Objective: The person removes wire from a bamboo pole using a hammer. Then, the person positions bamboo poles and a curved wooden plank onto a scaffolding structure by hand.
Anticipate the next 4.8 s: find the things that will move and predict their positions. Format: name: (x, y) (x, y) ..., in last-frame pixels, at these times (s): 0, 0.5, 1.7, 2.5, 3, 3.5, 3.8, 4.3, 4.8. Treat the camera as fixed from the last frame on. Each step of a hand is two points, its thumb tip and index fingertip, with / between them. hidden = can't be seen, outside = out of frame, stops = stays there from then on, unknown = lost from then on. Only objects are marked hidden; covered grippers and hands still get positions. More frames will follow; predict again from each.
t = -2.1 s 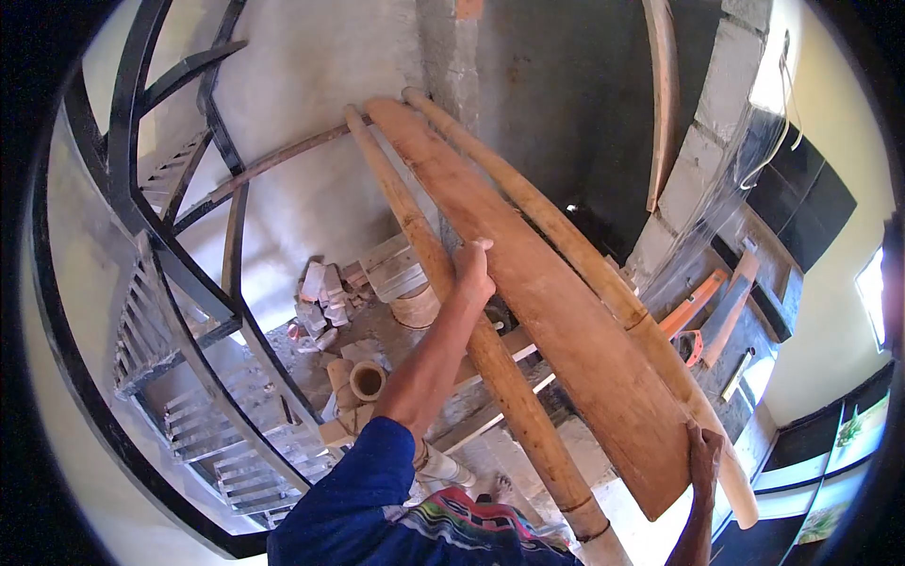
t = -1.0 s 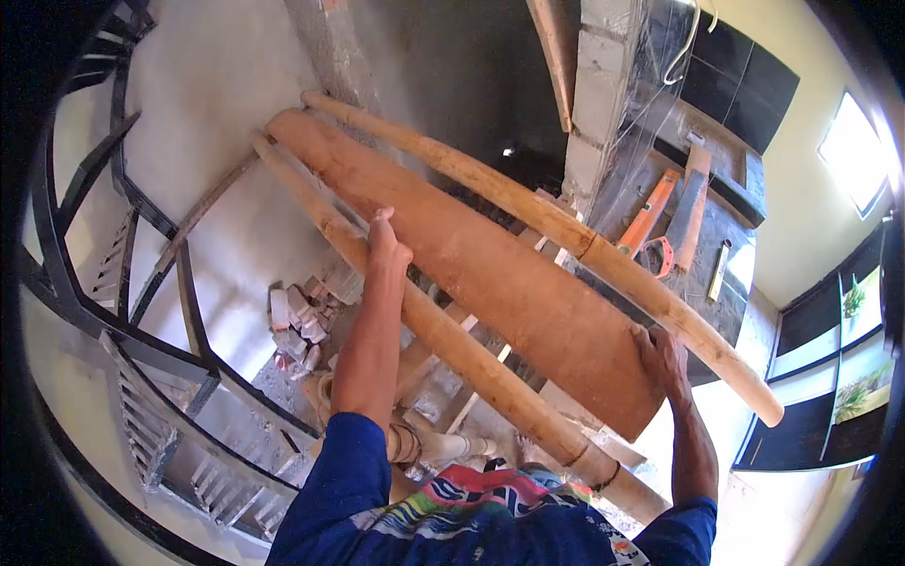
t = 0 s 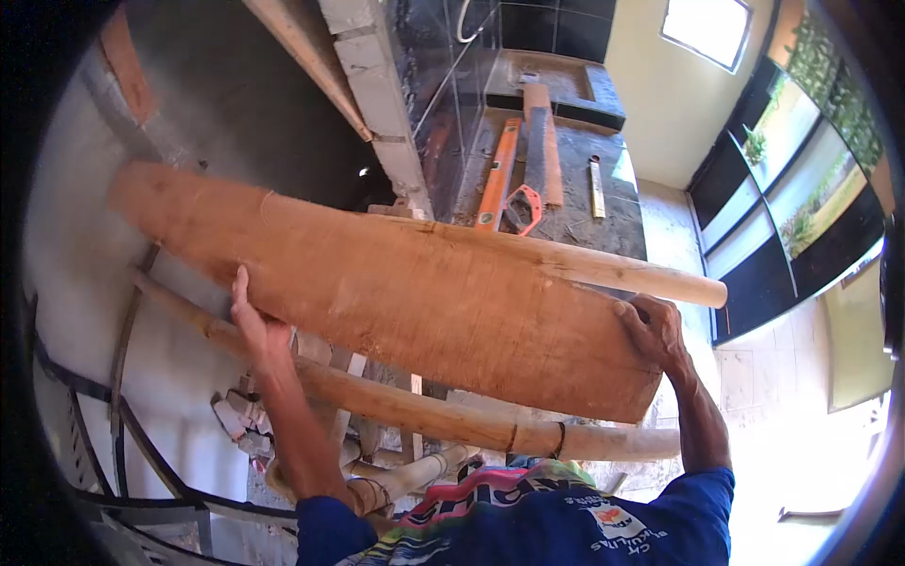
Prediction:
long wide wooden plank: (389, 290) (399, 311) hidden (740, 194) (701, 190) (690, 187) (688, 180) (667, 183) (634, 209)
left hand: (238, 269)/(248, 258) (201, 297)/(216, 267) (756, 546)/(781, 462) (715, 181)/(716, 182) (684, 199)/(689, 209) (671, 182)/(672, 191) (636, 151)/(628, 150) (514, 139)/(498, 131) (502, 158)/(487, 146)
right hand: (620, 308)/(628, 314) (692, 355)/(690, 357) (776, 511)/(763, 495) (792, 285)/(784, 312) (767, 273)/(764, 296) (750, 238)/(748, 259) (739, 206)/(738, 223) (719, 233)/(721, 246) (667, 269)/(667, 287)

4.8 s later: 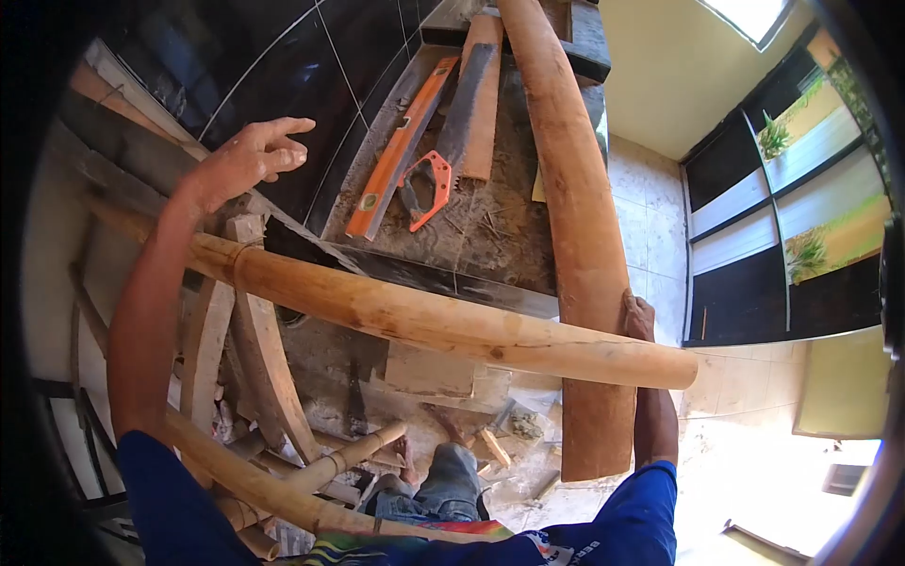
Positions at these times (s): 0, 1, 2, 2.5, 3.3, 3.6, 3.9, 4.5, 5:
long wide wooden plank: (581, 212) (449, 224) stops
short wooden plank: (482, 99) (482, 99) (482, 99) (482, 99) (480, 25) (495, 35) (523, 47) (435, 385) (208, 461)
left hand: (302, 154)/(307, 125) (187, 248)/(185, 210) (162, 403)/(148, 372) (161, 423)/(150, 403) (190, 433)/(176, 406) (192, 432)/(175, 405) (187, 435)/(168, 408) (159, 506)/(136, 484) (164, 516)/(166, 477)
right hand: (628, 290)/(624, 311) (549, 489)/(542, 473) (491, 159)/(497, 159) (464, 162)/(470, 161) (488, 15)/(478, 20) (538, 78)/(540, 47) (689, 182)/(640, 146) outside outside

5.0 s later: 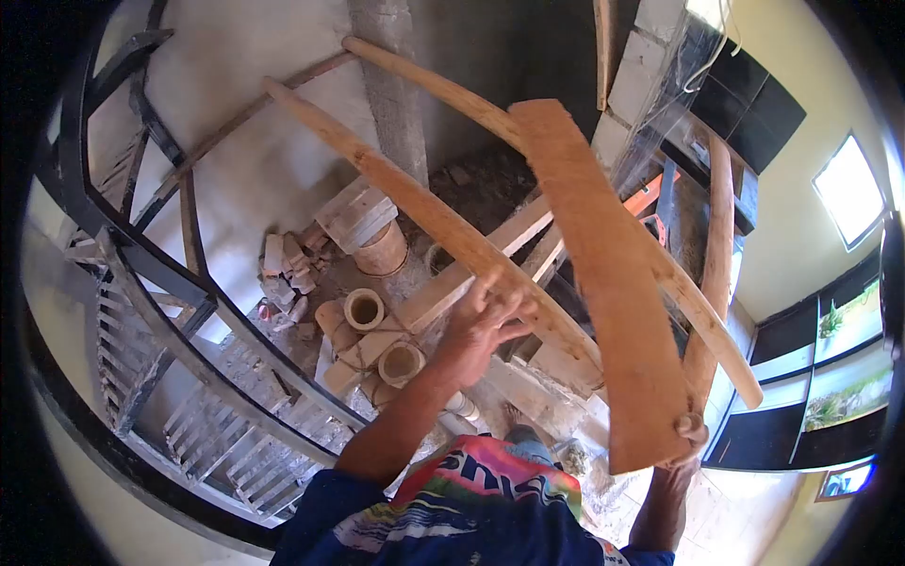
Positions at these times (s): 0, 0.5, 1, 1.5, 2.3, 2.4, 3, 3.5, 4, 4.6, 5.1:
short wooden plank: (611, 276) (488, 216) (418, 200) (439, 206) (473, 212) (474, 216) (458, 252) (439, 249) (433, 263) (439, 251) (450, 253)
bamboo pole: (643, 248) (643, 248) (586, 191) (546, 193) (556, 203) (556, 203) (556, 203) (556, 203) (556, 203) (556, 222) (553, 221)
left hand: (508, 292)/(508, 269) (507, 263)/(492, 225) (398, 232)/(392, 194) (412, 219)/(416, 191) (446, 216)/(462, 200) (444, 221)/(459, 204) (424, 254)/(445, 241) (370, 287)/(382, 268) (345, 324)/(355, 294) (337, 336)/(350, 306) (338, 340)/(349, 317)
right hand: (684, 423)/(662, 367) (623, 310)/(629, 271) (619, 260)/(627, 220) (605, 293)/(614, 255) (574, 247)/(584, 228) (570, 219)/(575, 210) (557, 178)/(547, 179) (540, 191)/(534, 198) (529, 215)/(528, 230) (541, 217)/(561, 171) (550, 241)/(564, 183)

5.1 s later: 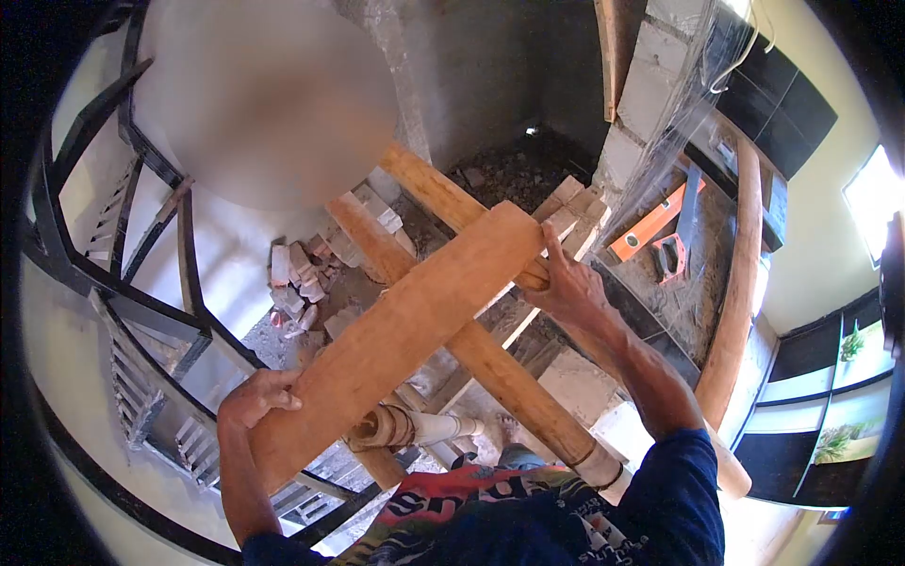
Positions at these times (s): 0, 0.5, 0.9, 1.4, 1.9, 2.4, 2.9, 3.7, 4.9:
short wooden plank: (396, 335) (392, 343) (398, 344) (440, 320) (469, 307) (486, 289) (470, 291) (423, 330) (458, 291)
bamboo pole: (534, 277) (537, 269) (580, 301) stops
left hand: (297, 409)/(313, 380) (301, 419)/(315, 390) (303, 420)/(320, 390) (462, 250)/(473, 218) (490, 251)/(501, 234) (500, 243)/(510, 228) (500, 247)/(510, 231) (509, 238)/(512, 200) (511, 219)/(501, 210)
right hand: (533, 298)/(554, 224) (533, 290)/(546, 221) (526, 278)/(509, 233) (531, 271)/(515, 233) (588, 276)/(587, 260) (677, 300)/(680, 300) (674, 303)/(676, 290) (543, 205)/(539, 201) (766, 347)/(758, 342)

